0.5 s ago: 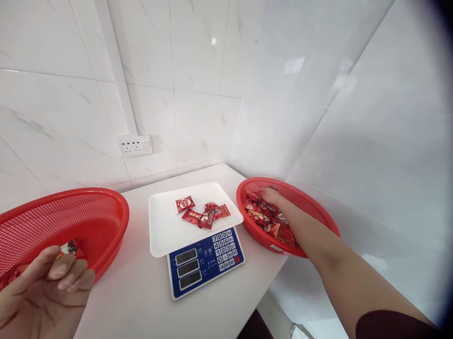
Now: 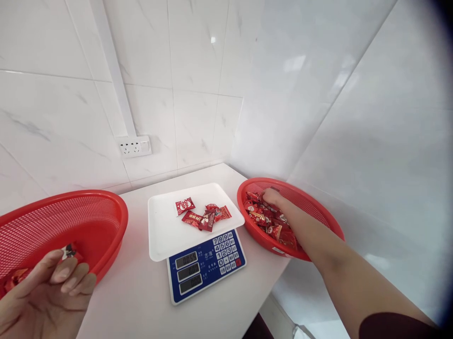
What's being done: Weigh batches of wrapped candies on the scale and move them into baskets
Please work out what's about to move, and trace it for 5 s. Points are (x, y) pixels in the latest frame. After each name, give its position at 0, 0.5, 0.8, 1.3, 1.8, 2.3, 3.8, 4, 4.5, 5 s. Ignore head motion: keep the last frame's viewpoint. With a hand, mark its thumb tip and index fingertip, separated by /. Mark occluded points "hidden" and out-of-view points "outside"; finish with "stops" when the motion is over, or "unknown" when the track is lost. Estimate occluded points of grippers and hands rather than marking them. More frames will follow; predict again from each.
red plastic mesh basket: (60, 235) (60, 235) (60, 235) (60, 235) (60, 235) (26, 290) outside outside outside outside
small orange wrapped candy: hidden (225, 188) (206, 202) stops
right hand: (257, 194)/(258, 192) (233, 187)/(228, 186) (231, 217)/(224, 209) (249, 254)/(247, 248) (250, 250)/(249, 247) (247, 252)/(248, 248) (253, 254)/(252, 250) stops

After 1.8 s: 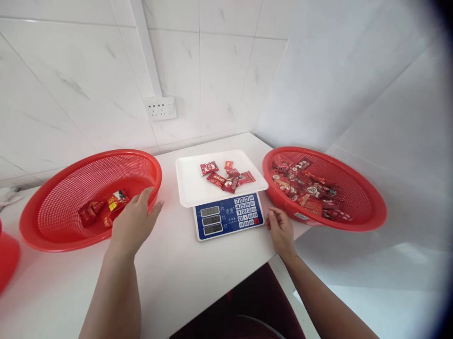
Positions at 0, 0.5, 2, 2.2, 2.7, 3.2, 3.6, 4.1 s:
red plastic mesh basket: (91, 198) (100, 204) (54, 191) (52, 194) (13, 209) outside stops
red plastic mesh basket: (7, 259) (7, 259) (84, 302) (83, 231) stops
left hand: (161, 200)/(152, 190) (163, 204)/(158, 199) (58, 240)/(55, 214) (54, 247)/(49, 223) unknown

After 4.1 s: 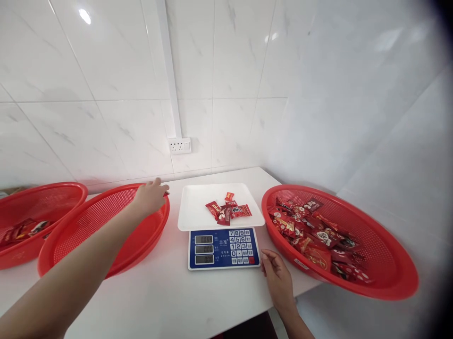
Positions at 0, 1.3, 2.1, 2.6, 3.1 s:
long red candy packet: (241, 211) (241, 211) (224, 199) (229, 192) hidden
left hand: (169, 198)/(172, 192) (171, 226)/(171, 211) (175, 258)/(182, 255) (178, 262)/(186, 261) (180, 264)/(189, 262)
right hand: (263, 254)/(260, 253) (252, 240)/(249, 231) (220, 204)/(220, 192) (230, 199)/(226, 189) (231, 214)/(227, 208)

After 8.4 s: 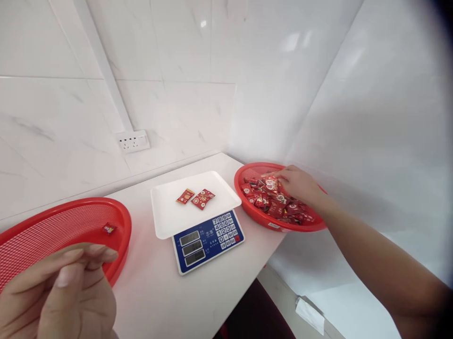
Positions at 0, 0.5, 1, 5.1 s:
red candy packet with pale gold edges: (271, 183) (200, 205) (188, 207) (188, 207)
large square red packet: (282, 186) (222, 189) (200, 190) (200, 190)
right hand: (280, 179)/(270, 177) (223, 184)/(215, 176) (214, 186)/(211, 173) (263, 187)/(261, 185)

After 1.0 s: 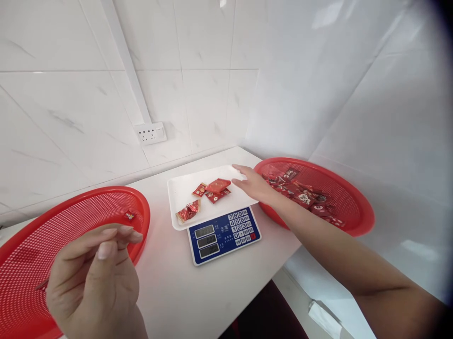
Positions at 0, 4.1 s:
right hand: (232, 180)/(228, 167) (285, 184)/(283, 182)

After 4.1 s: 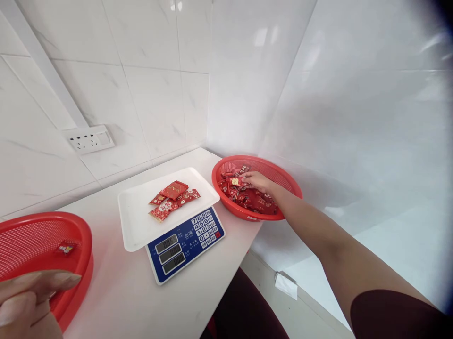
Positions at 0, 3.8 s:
red candy with gold label: (236, 181) (165, 208)
right hand: (241, 181)/(239, 179) (220, 253)/(216, 253)

